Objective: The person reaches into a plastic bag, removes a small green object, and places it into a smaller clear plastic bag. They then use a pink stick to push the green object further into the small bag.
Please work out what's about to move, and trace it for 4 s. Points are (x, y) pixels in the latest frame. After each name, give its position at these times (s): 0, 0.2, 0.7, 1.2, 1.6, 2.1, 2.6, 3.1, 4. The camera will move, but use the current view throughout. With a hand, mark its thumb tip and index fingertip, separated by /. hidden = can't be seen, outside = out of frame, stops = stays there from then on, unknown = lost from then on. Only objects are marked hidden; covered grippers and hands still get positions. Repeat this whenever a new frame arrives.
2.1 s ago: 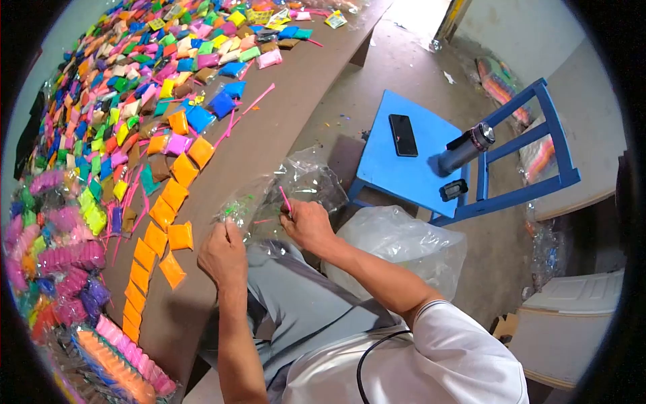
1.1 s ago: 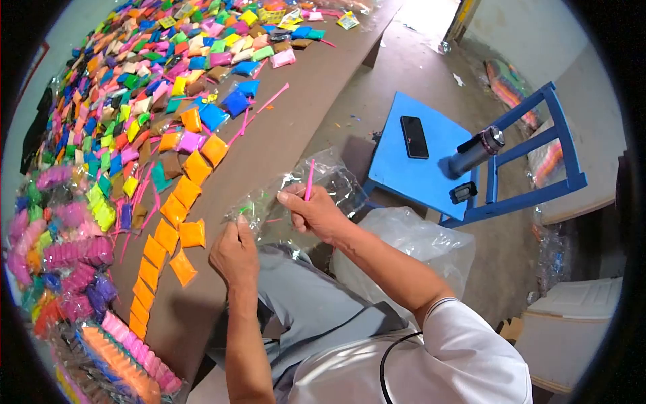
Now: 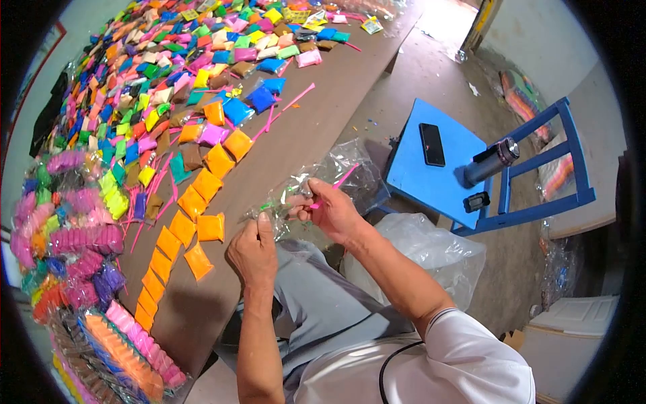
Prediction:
clear plastic bag with green clay bits: (318, 189) (320, 188) (349, 197) (352, 195) (338, 198) (297, 193) (289, 186) (291, 186) (306, 199)
pink plastic stick: (338, 184) (346, 180) (360, 194) (342, 200) (314, 201) (305, 176) (280, 199) (265, 214) (299, 232)
left hand: (264, 216)/(261, 235) (267, 223)/(261, 237) (303, 251)/(280, 245) (289, 258)/(281, 254) (278, 260)/(281, 263) (249, 248)/(255, 254) (238, 244)/(243, 255) (239, 246)/(239, 257) (240, 249)/(237, 260)
right hand: (313, 180)/(300, 194) (317, 178)/(308, 188) (331, 200)/(319, 210) (316, 211)/(311, 235) (303, 201)/(291, 186) (283, 191)/(300, 207) (253, 218)/(260, 219) (246, 235)/(250, 228) (287, 242)/(280, 237)

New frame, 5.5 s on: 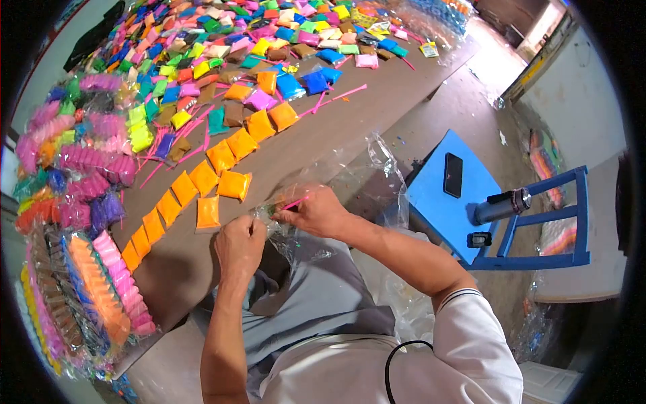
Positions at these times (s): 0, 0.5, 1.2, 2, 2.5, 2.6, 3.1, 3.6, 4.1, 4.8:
clear plastic bag with green clay bits: (333, 190) (330, 189) (328, 191) (329, 190) (311, 187) (308, 188) (309, 187) (310, 183) (306, 174) (323, 186)
pink plastic stick: (294, 204) (288, 212) (296, 208) (297, 202) (290, 192) (292, 197) (285, 204) (287, 193) (280, 209) (334, 164)
right hand: (280, 215)/(279, 206) (279, 219)/(280, 212) (281, 213)/(282, 205) (282, 207)/(278, 200) (274, 193)/(277, 186) (272, 204)/(276, 198) (268, 208)/(272, 201) (276, 193)/(279, 190) (262, 207)/(267, 204) (309, 165)/(311, 174)

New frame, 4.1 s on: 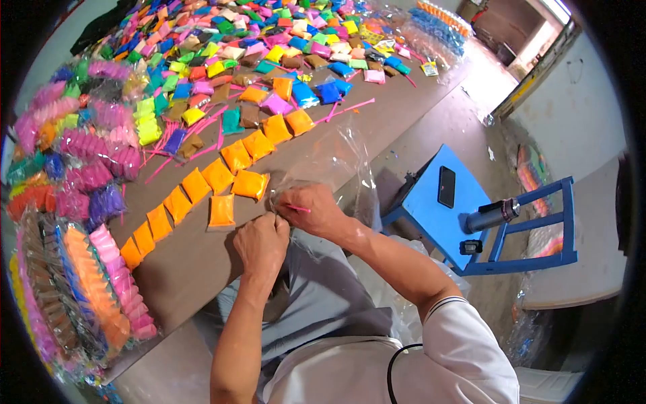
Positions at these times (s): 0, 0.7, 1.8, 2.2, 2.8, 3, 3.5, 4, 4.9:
clear plastic bag with green clay bits: (325, 177) (340, 189) (360, 182) (396, 161) (425, 181) (407, 191) (395, 187) (395, 201) (367, 165)
pink plastic stick: (298, 209) (352, 169) (361, 155) (435, 212) (449, 195) (427, 198) (421, 210) (410, 237) (419, 198)
left hand: (279, 218)/(271, 228) (279, 220)/(272, 232) (296, 218)/(285, 231) (343, 187)/(328, 202) (360, 221)/(352, 229) (358, 230)/(352, 237) (355, 238)/(342, 244) (345, 220)/(355, 229) (314, 184)/(319, 193)
right hand: (281, 207)/(286, 204) (328, 169)/(329, 177) (331, 160)/(330, 169) (399, 226)/(395, 224) (437, 180)/(417, 186) (414, 183)/(395, 188) (415, 194)/(401, 197) (405, 225)/(390, 226) (402, 183)/(389, 179)

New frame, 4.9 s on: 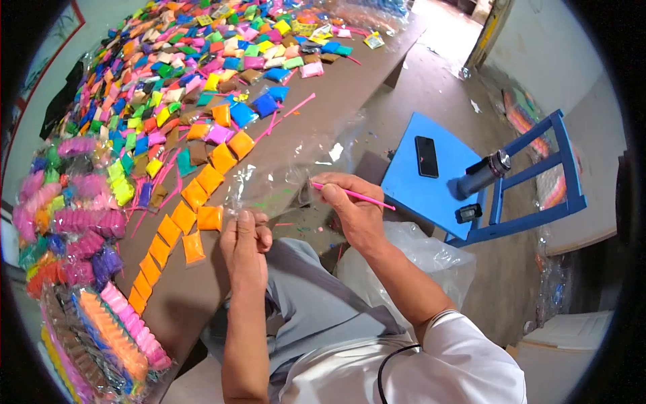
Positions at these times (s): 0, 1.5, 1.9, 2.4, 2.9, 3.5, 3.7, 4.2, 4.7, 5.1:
clear plastic bag with green clay bits: (288, 177) (274, 162) (286, 164) (285, 163) (285, 163) (284, 161) (290, 161) (295, 156) (297, 155) (300, 157)
pink plastic stick: (353, 195) (293, 159) (294, 206) (308, 178) (299, 188) (294, 182) (288, 186) (288, 179) (284, 173) (294, 173)
left hand: (241, 211)/(254, 217) (255, 206)/(261, 220) (261, 205)/(260, 221) (263, 205)/(260, 222) (263, 206)/(262, 221) (263, 205)/(263, 221) (268, 204)/(264, 221) (260, 190)/(243, 197) (263, 196)/(253, 196) (256, 199)/(254, 200)
right hand: (325, 185)/(315, 183) (282, 166)/(283, 163) (287, 203)/(287, 197) (298, 176)/(300, 174) (286, 194)/(288, 189) (281, 188)/(283, 184) (279, 194)/(280, 188) (277, 189)/(280, 184) (280, 189)/(280, 185) (282, 186)/(283, 184)

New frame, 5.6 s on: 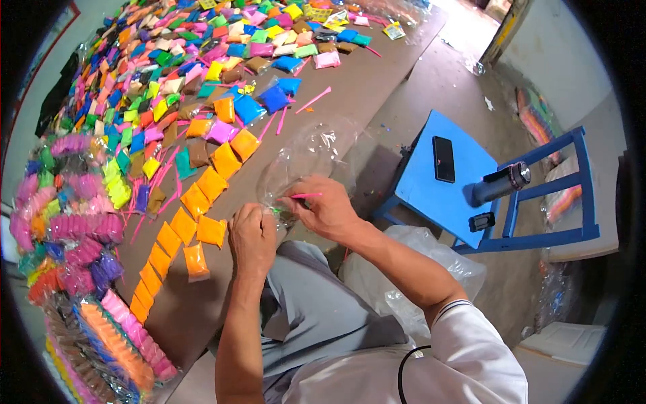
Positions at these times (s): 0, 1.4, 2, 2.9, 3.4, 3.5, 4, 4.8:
pink plastic stick: (306, 196) (304, 223) (293, 226) (307, 207) (333, 207) (318, 220) (302, 213) (380, 201)
right hand: (287, 206)/(289, 200) (287, 220)/(292, 215) (285, 219)/(285, 215) (294, 202)/(294, 199) (311, 205)/(312, 200) (303, 213)/(305, 211) (294, 208)/(298, 206) (358, 194)/(357, 192)

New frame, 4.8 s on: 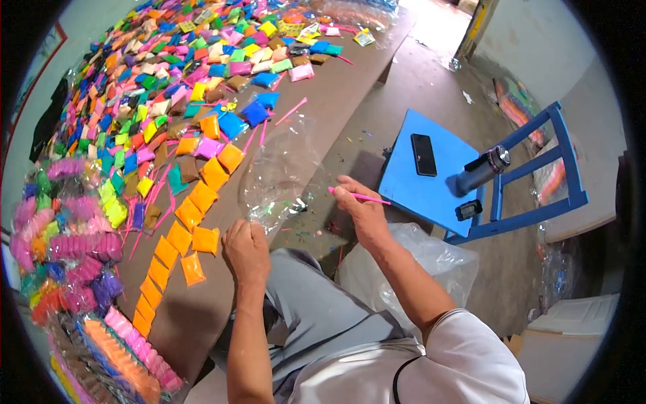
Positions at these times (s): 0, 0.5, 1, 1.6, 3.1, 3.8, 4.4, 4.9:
clear plastic bag with green clay bits: (281, 177) (271, 173) (269, 201) (269, 208) (287, 256) (281, 245) (329, 311) (311, 317)
pink plastic stick: (359, 196) (339, 177) (345, 187) (355, 210) (376, 234) (423, 269) (322, 294) (356, 325)
left hand: (254, 224)/(254, 234) (259, 233)/(254, 238) (271, 257)/(241, 249) (265, 271)/(256, 266) (261, 298)/(274, 297) (263, 291)/(277, 302) (315, 306)/(311, 299) (281, 298)/(270, 297)
right hand: (338, 192)/(337, 191) (312, 180)/(311, 186) (317, 184)/(316, 195) (345, 203)/(332, 216) (347, 238)/(340, 239) (408, 282)/(389, 280) (317, 348)/(306, 331) (354, 313)/(350, 305)

